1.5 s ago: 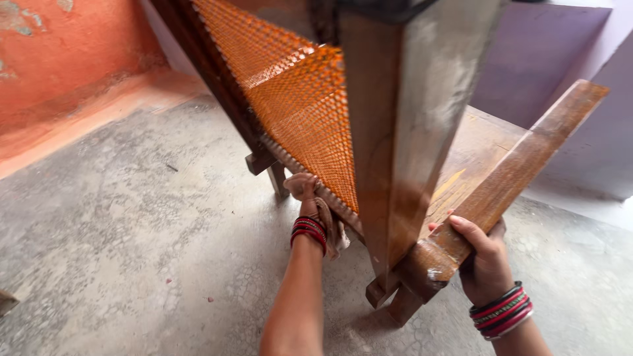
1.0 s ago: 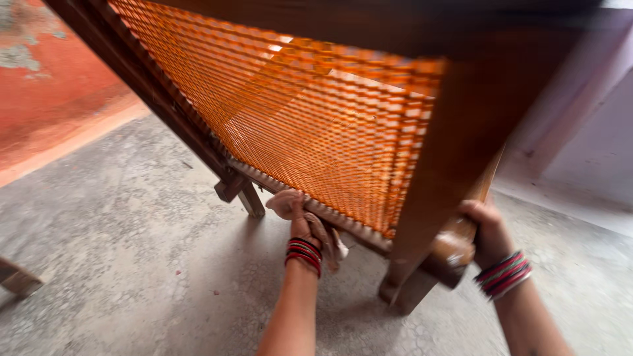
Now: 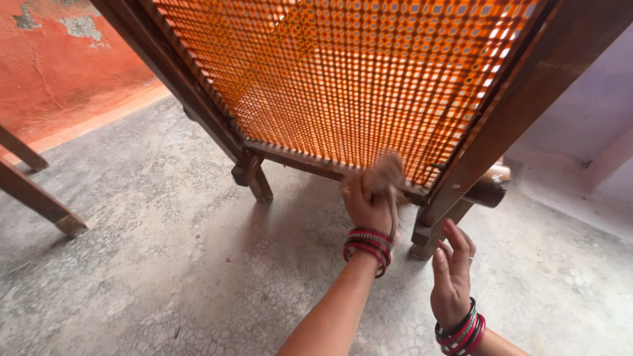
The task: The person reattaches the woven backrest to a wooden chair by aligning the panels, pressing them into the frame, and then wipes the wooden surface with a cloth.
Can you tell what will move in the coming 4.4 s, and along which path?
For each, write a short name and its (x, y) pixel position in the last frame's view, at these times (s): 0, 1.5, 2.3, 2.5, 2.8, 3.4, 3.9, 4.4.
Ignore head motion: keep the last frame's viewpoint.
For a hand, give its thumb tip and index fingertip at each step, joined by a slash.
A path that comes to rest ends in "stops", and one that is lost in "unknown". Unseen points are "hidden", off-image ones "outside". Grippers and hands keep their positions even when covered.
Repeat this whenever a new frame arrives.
beige cloth with orange patches: (384, 178) (246, 160) (224, 111) (201, 96) (175, 34) (248, 164) (232, 158) (229, 126)
left hand: (405, 194)/(404, 187) (243, 162)/(238, 157) (173, 71)/(121, 40) (176, 87)/(139, 55) (183, 89)/(169, 64) (204, 111)/(180, 95) (204, 110)/(183, 98) (205, 112)/(183, 99)
right hand: (440, 249)/(448, 222) (286, 198)/(288, 172) (210, 127)/(211, 108) (211, 100)/(206, 72) (190, 68)/(181, 41) (254, 184)/(240, 166) (228, 168)/(222, 161) (227, 144)/(231, 117)

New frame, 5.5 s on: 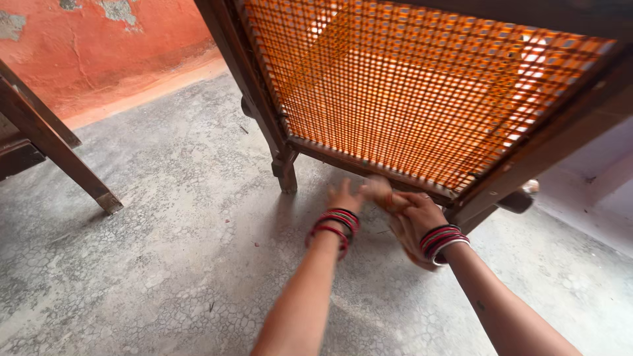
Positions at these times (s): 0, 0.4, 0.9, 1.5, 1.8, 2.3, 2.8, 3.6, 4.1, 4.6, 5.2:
beige cloth with orange patches: (396, 213) (409, 233) (381, 194) (459, 256) (463, 238) (452, 245) (471, 234) (575, 184) hidden hidden hidden
left hand: (363, 189)/(346, 180) (380, 212)/(364, 210) (373, 197)/(373, 187) (460, 254)/(451, 247) (453, 228)/(437, 213) (457, 230)/(450, 211) (453, 223)/(449, 204) (484, 191)/(471, 170) (500, 160)/(469, 134) (344, 62)/(301, 40) outside
right hand: (399, 204)/(390, 193) (419, 230)/(414, 218) (413, 229)/(423, 205) (477, 270)/(466, 253) (486, 239)/(489, 228) (466, 248)/(469, 240) (499, 234)/(509, 219) (609, 193)/(613, 178) (526, 101)/(514, 99) (512, 85)/outside outside

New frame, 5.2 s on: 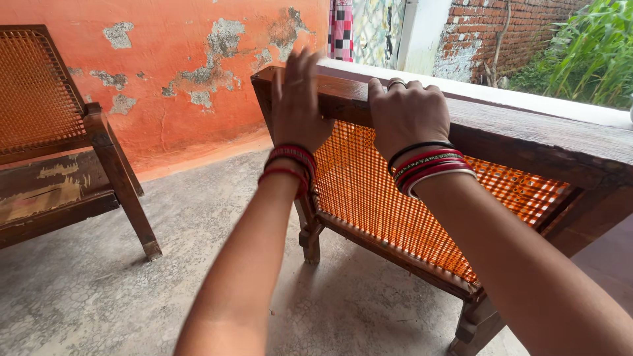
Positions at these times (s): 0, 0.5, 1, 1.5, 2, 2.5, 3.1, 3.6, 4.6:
wooden armchair with orange woven backrest: (415, 203) (415, 203) (415, 203) (415, 203) (415, 203) (415, 203) (415, 203) (403, 203) (462, 269)
left hand: (328, 109)/(320, 61) (325, 126)/(335, 88) (314, 136)/(330, 98) (316, 158)/(316, 143) (321, 162)/(334, 120) (323, 188)/(323, 164) (329, 175)/(327, 162) (324, 162)/(327, 148) outside/(625, 283)
right hand: (384, 108)/(378, 81) (398, 123)/(375, 97) (397, 146)/(387, 108) (400, 283)/(387, 257) (427, 187)/(391, 126) (396, 220)/(376, 146) (408, 185)/(382, 142) (406, 183)/(381, 144) outside

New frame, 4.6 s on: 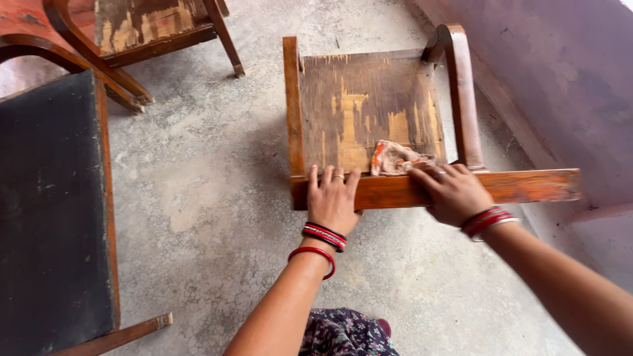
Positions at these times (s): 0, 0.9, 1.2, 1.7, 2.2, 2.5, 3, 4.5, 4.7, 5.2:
wooden armchair with orange woven backrest: (381, 148) (382, 149) (377, 162) (383, 213) (390, 225) (389, 217) (403, 225) (428, 200) (431, 200) (444, 179)
left hand: (359, 209)/(355, 170) (322, 218)/(316, 186) (320, 251)/(313, 220) outside/(383, 325) outside outside outside (616, 307)/outside (625, 307)/outside outside
right hand: (424, 200)/(411, 168) (361, 215)/(360, 186) (364, 244)/(361, 219) (437, 328)/(420, 299) (490, 345)/(525, 282) (491, 273)/(557, 254) (528, 286)/(598, 268) (565, 326)/outside (571, 329)/outside outside

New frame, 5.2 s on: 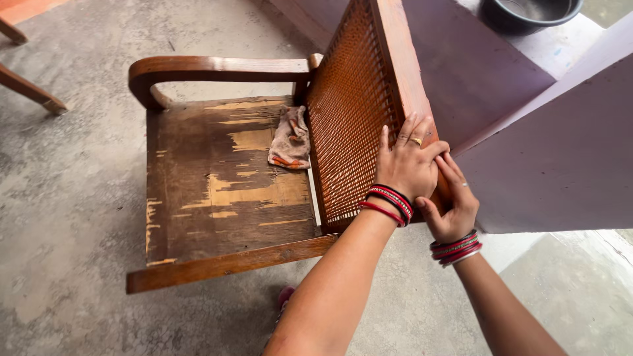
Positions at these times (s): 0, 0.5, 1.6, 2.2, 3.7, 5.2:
wooden armchair with orange woven backrest: (297, 163) (305, 153) (297, 160) (321, 145) (317, 148) (291, 112)
left hand: (436, 156)/(444, 144) (462, 140)/(463, 124) (323, 252)/(323, 230) (320, 257)/(310, 226) (322, 281)/(321, 241) (356, 198)/(340, 167)
right hand: (416, 196)/(441, 157) (456, 166)/(467, 140) (396, 207)/(436, 196) (449, 118)/(491, 94) (340, 230)/(376, 215) (350, 155)/(370, 128)

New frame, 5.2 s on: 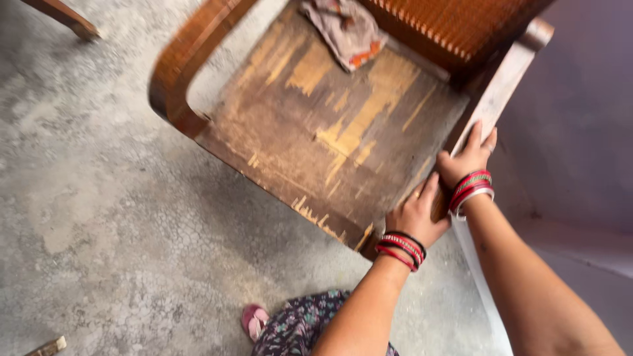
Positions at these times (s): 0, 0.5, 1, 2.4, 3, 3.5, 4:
wooden armchair with orange woven backrest: (381, 74) (390, 50) (379, 39) (286, 52) (275, 57) (279, 59) (251, 72)
left hand: (449, 219)/(436, 170) (302, 64)/(285, 32) (242, 42)/(218, 25) (164, 167)/(129, 169) (160, 186)/(117, 184) (162, 179)/(112, 167) (163, 182)/(118, 168)
right hand: (444, 151)/(487, 119) (449, 140)/(486, 110) (456, 150)/(492, 120) (425, 102)/(435, 53) (419, 100)/(425, 53) (429, 103)/(456, 47) unknown

